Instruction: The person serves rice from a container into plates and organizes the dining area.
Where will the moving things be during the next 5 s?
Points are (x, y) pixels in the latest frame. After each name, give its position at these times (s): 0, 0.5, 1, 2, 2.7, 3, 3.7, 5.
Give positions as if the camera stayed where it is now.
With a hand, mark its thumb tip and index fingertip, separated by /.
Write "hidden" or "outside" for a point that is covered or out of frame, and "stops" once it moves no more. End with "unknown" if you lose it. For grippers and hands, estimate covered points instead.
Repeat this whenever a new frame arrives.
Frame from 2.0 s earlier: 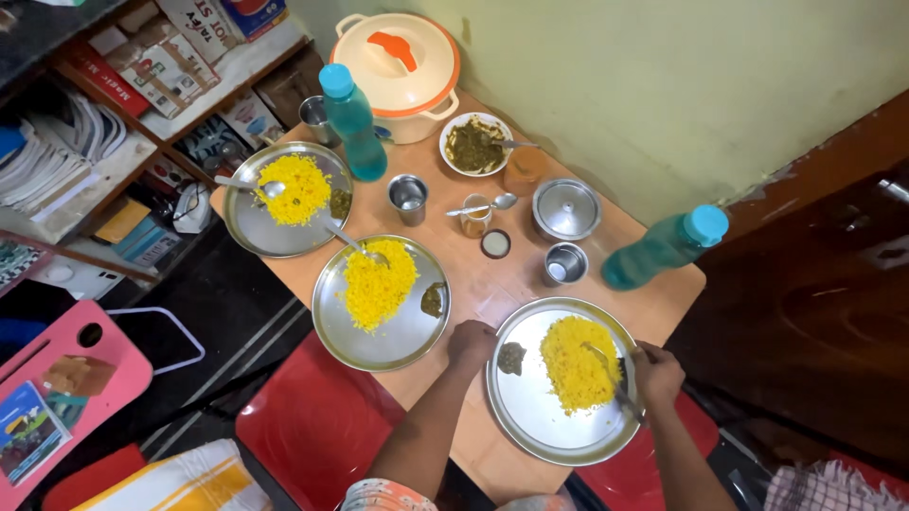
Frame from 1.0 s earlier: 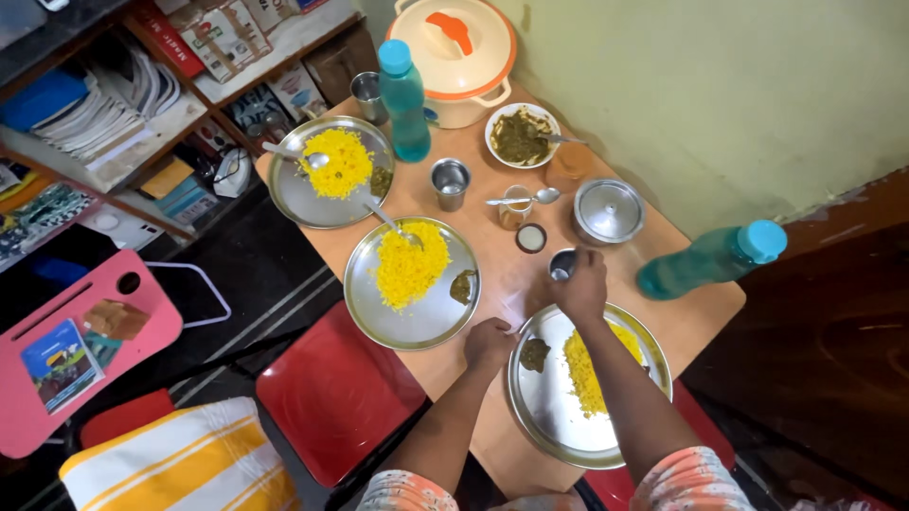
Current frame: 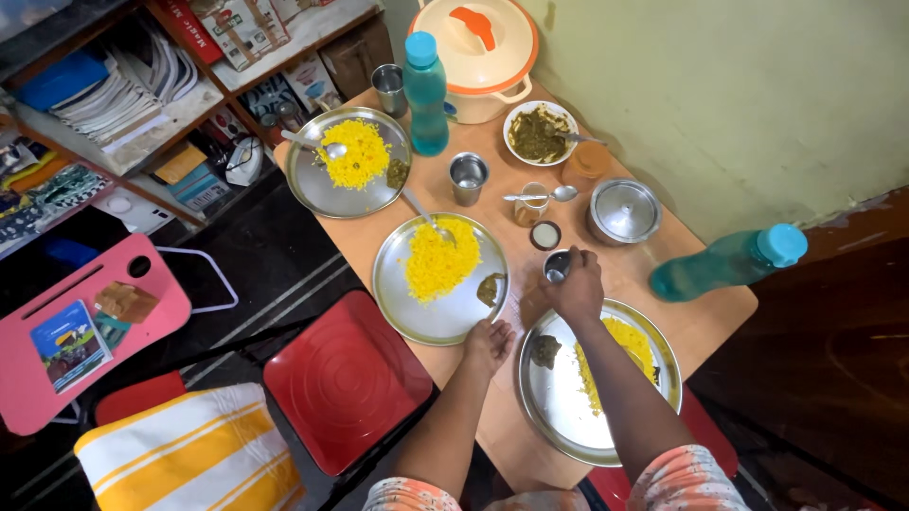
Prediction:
steel plate with yellow rice: (348, 162) (348, 162) (348, 162) (342, 172) (332, 173) stops
steel tumbler: (558, 267) (531, 260) (531, 260) (531, 260) (531, 260) (531, 260) (508, 249) (576, 248)
steel tumbler: (467, 176) (467, 176) (467, 176) (467, 176) (467, 176) (445, 169) (450, 182) (450, 181)
left hand: (486, 317)/(501, 320) (435, 234)/(417, 223) (407, 221)/(377, 199) (422, 234)/(391, 215) (471, 195)/(444, 140) (460, 191)/(436, 142) (463, 199)/(442, 159) (470, 186)/(419, 124)
right hand: (542, 280)/(574, 246) (512, 288)/(514, 271) (446, 375)/(440, 334) (442, 384)/(436, 344) (443, 391)/(448, 345) (460, 379)/(469, 330) (491, 272)/(527, 227) (554, 257)/(581, 225)

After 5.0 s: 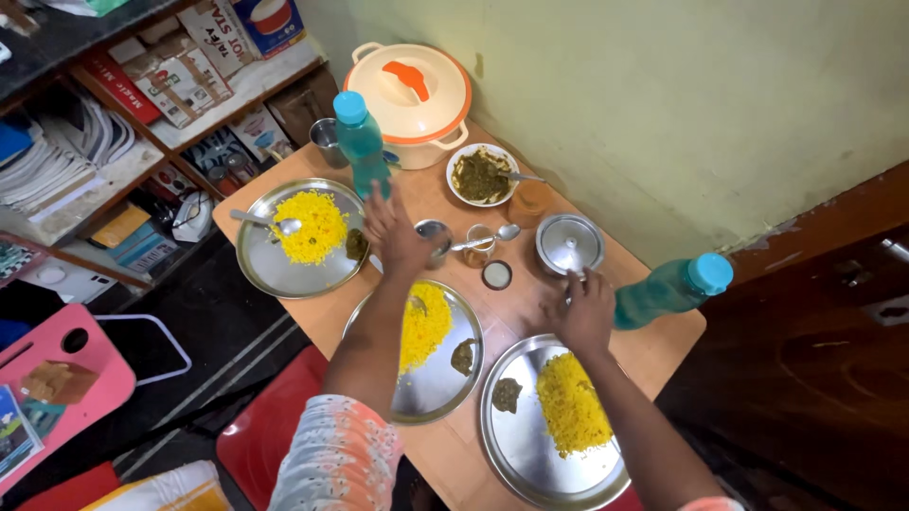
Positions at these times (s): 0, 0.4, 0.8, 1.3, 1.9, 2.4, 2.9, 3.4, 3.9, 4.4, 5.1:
steel tumbler: (328, 141) (328, 141) (328, 141) (328, 141) (328, 141) (334, 123) (339, 121) (338, 124) (367, 148) (382, 175) (368, 199)
teal water bottle: (362, 148) (366, 147) (367, 159) (416, 171) (428, 176) (430, 160) (432, 154) (427, 156) (423, 163) (430, 171) (428, 189)
left hand: (452, 239)/(392, 180) (387, 149)/(342, 101) (382, 151)/(360, 130) (432, 153)/(406, 127) (408, 200)/(375, 146) (365, 165)/(326, 123) (359, 145)/(324, 112) (357, 146)/(318, 111) (389, 166)/(350, 126) (408, 195)/(370, 151) (391, 322)/(366, 288)
right hand: (546, 307)/(572, 272) (516, 373)/(528, 337) (458, 323)/(462, 282) (420, 234)/(421, 186) (433, 190)/(444, 133) (427, 178)/(449, 128) (428, 178)/(448, 126) (425, 174)/(447, 124) (422, 175)/(444, 126) (426, 181)/(448, 127) (437, 234)/(455, 176)

